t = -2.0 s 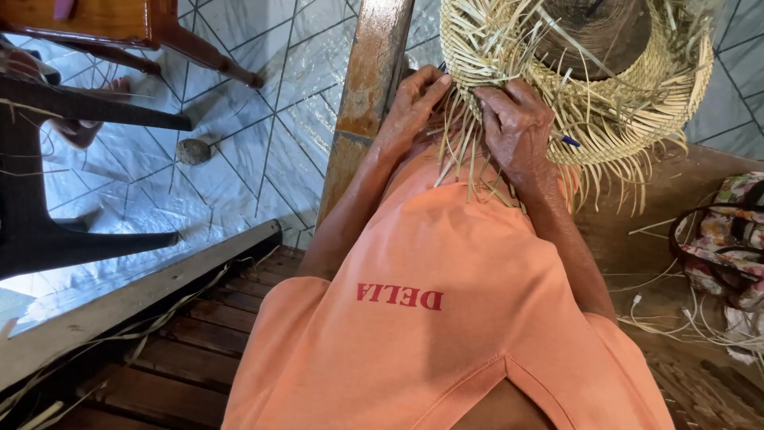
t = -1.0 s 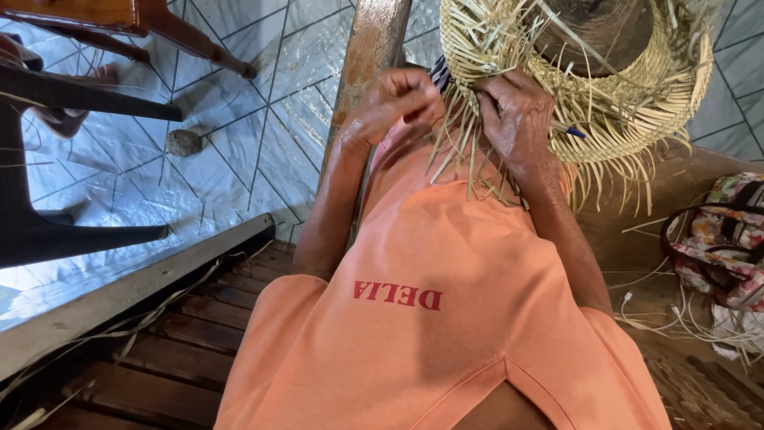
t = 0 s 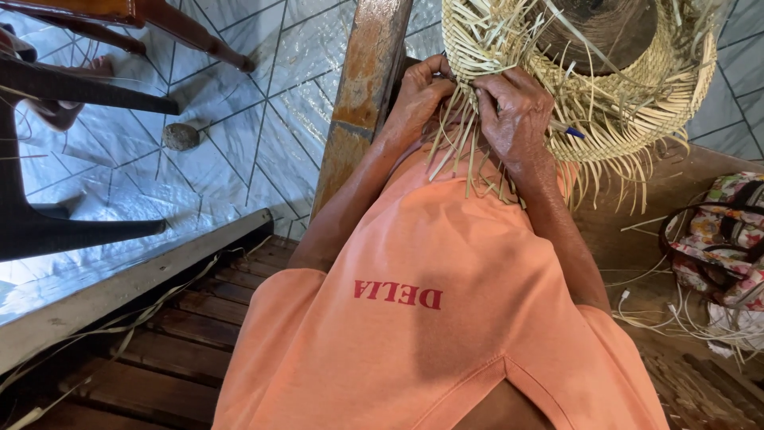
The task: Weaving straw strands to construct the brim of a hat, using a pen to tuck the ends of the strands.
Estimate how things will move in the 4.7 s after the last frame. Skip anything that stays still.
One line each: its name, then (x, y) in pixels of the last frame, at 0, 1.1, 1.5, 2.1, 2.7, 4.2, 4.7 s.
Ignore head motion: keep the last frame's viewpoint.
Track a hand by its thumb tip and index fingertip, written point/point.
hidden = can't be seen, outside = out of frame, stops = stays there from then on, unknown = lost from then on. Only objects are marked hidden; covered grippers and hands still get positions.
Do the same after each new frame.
left hand: (452, 89)/(456, 83) (450, 129)/(428, 148) (453, 63)/(454, 71) (456, 58)/(462, 76) (457, 83)/(461, 77) (455, 85)/(450, 90) (457, 72)/(450, 80)

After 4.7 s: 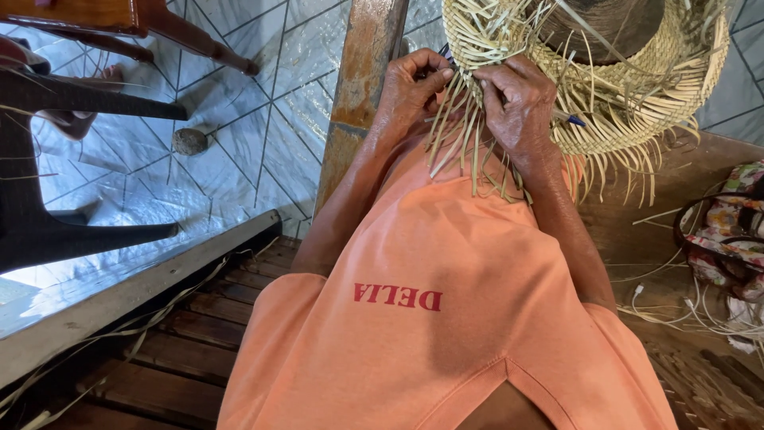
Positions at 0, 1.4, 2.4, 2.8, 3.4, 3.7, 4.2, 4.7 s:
white pen with blue cap: (567, 117) (568, 118) (578, 118) (581, 120) (587, 127) (582, 126) (588, 131) (590, 141)
left hand: (452, 69)/(445, 77) (458, 47)/(435, 75) (453, 64)/(448, 67) (459, 64)/(470, 53) (462, 65)/(449, 76) (475, 75)/(454, 80) (476, 78)/(445, 79) (465, 58)/(455, 76)
right hand: (488, 74)/(478, 69) (483, 76)/(476, 71) (493, 72)/(476, 63) (502, 81)/(478, 62) (499, 81)/(479, 64) (490, 81)/(481, 67) (504, 86)/(478, 69) (512, 89)/(478, 71)

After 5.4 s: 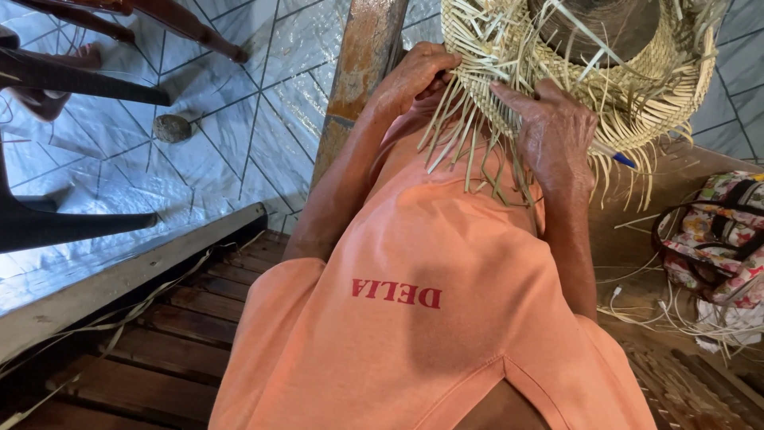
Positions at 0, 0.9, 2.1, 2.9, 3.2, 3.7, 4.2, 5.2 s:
white pen with blue cap: (610, 153) (620, 160) (623, 145) (601, 128) (604, 120) (599, 117) (603, 117) (587, 113)
left hand: (464, 57)/(446, 82) (470, 73)/(443, 71) (464, 46)/(450, 85) (467, 55)/(464, 75) (467, 56)/(448, 78) (469, 70)/(468, 78) (473, 66)/(451, 77) (464, 55)/(454, 69)
right hand: (533, 94)/(498, 80) (546, 107)/(516, 85) (527, 80)/(507, 78) (519, 83)/(486, 75) (517, 78)/(483, 80) (514, 77)/(482, 77) (511, 78)/(490, 71) (507, 72)/(495, 70)

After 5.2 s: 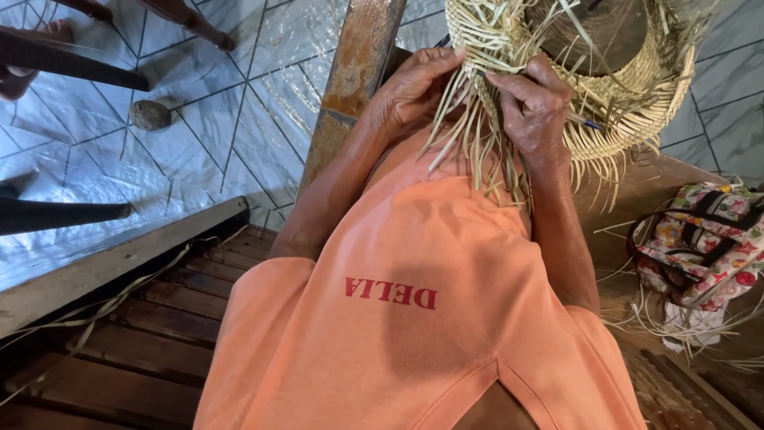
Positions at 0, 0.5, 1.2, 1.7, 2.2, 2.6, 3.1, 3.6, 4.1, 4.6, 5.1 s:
white pen with blue cap: (581, 119) (581, 116) (591, 117) (575, 132) (567, 158) (581, 134) (578, 157) (575, 134) (578, 135) (574, 134) (590, 111)
left hand: (466, 55)/(455, 68) (467, 61)/(464, 70) (465, 61)/(455, 81) (466, 54)/(450, 71) (466, 54)/(454, 70) (470, 59)/(460, 68) (469, 58)/(456, 72) (469, 56)/(469, 63) stops
right hand: (506, 75)/(494, 72) (501, 72)/(489, 71) (491, 72)/(479, 74) (499, 77)/(488, 70) (500, 93)/(489, 77) (507, 80)/(494, 76) (510, 91)/(493, 76) (507, 76)/(494, 72) (498, 73)/(485, 69) (507, 81)/(491, 68) (499, 74)/(480, 67)

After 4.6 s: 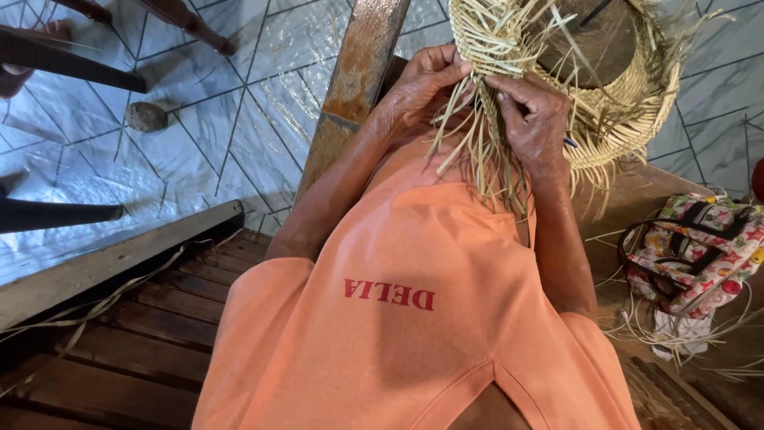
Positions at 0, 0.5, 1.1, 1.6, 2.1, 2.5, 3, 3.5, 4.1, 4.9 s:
woven straw hat on wooden form: (566, 67) (565, 67) (565, 67) (568, 68) (576, 70) (574, 73) (575, 71) (583, 72) (578, 72) (588, 77)
white pen with blue cap: (569, 141) (585, 119) (575, 123) (567, 125) (568, 130) (567, 131) (561, 128) (565, 131) stops
left hand: (473, 67)/(466, 74) (475, 68)/(470, 73) (473, 69)/(470, 77) (476, 68)/(454, 82) (461, 71)/(466, 66) (463, 75)/(470, 59) (466, 94)/(467, 67) (463, 89)/(463, 85) (412, 50)/(425, 56) (466, 94)/(468, 93)
right hand: (506, 90)/(490, 76) (497, 83)/(479, 75) (492, 77)/(482, 75) (495, 75)/(484, 71) (499, 83)/(490, 75) (497, 85)/(488, 77) (488, 79)/(476, 75) (492, 85)/(482, 79) (492, 84)/(482, 78) (496, 89)/(484, 81)

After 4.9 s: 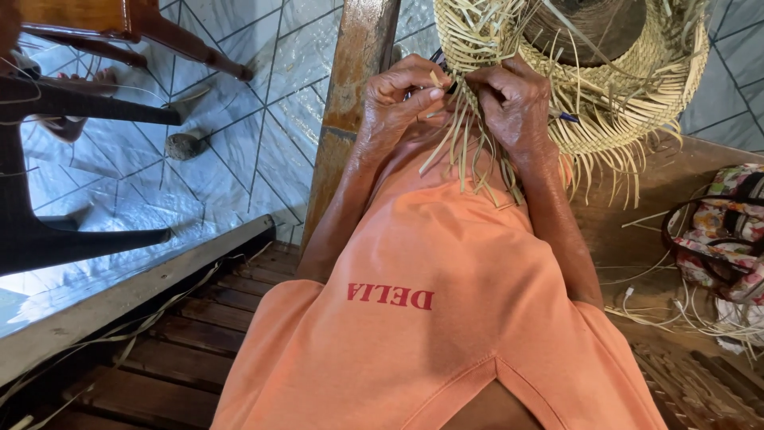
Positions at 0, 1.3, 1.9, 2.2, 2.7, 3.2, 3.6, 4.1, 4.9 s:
left hand: (444, 90)/(444, 89) (446, 79)/(451, 75) (443, 83)/(435, 95) (443, 77)/(443, 84) (449, 70)/(446, 74) (446, 71)/(448, 71) (445, 72)/(447, 71) (446, 67)/(445, 69) (450, 71)/(446, 76)

